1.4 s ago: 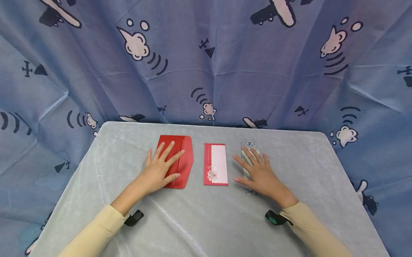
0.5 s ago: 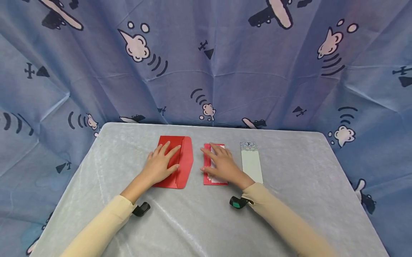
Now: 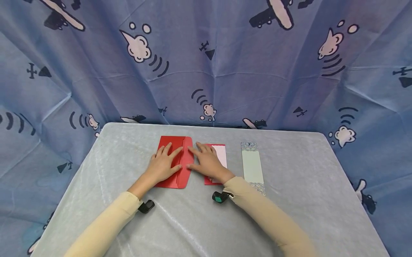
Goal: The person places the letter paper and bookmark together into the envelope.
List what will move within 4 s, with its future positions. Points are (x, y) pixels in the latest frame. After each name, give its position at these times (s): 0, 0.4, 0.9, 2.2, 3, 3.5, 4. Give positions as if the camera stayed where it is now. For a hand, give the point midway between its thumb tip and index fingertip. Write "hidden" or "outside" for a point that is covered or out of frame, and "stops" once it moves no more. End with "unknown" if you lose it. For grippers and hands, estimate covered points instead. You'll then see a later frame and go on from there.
right hand: (194, 156) (190, 155) (190, 155) (191, 156) (193, 152) (204, 147) (222, 149)

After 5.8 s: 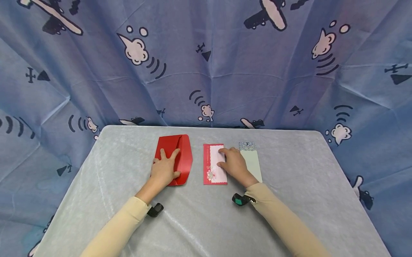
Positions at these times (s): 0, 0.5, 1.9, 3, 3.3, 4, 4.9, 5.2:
pink floral letter paper: (215, 164) (215, 164) (214, 164) (208, 161) (205, 160) (196, 160) (193, 159) (192, 159)
right hand: (226, 157) (225, 157) (226, 157) (221, 153) (217, 153) (209, 151) (205, 151) (205, 151)

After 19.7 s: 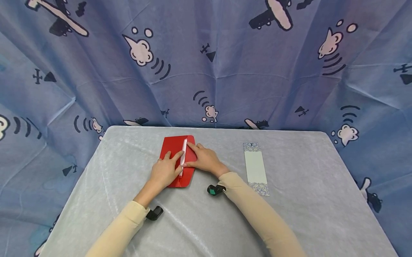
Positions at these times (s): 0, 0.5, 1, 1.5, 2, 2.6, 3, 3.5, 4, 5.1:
right hand: (193, 153) (191, 153) (191, 153) (193, 152) (194, 153) (195, 153) (195, 154) (195, 154) (195, 154) (208, 151)

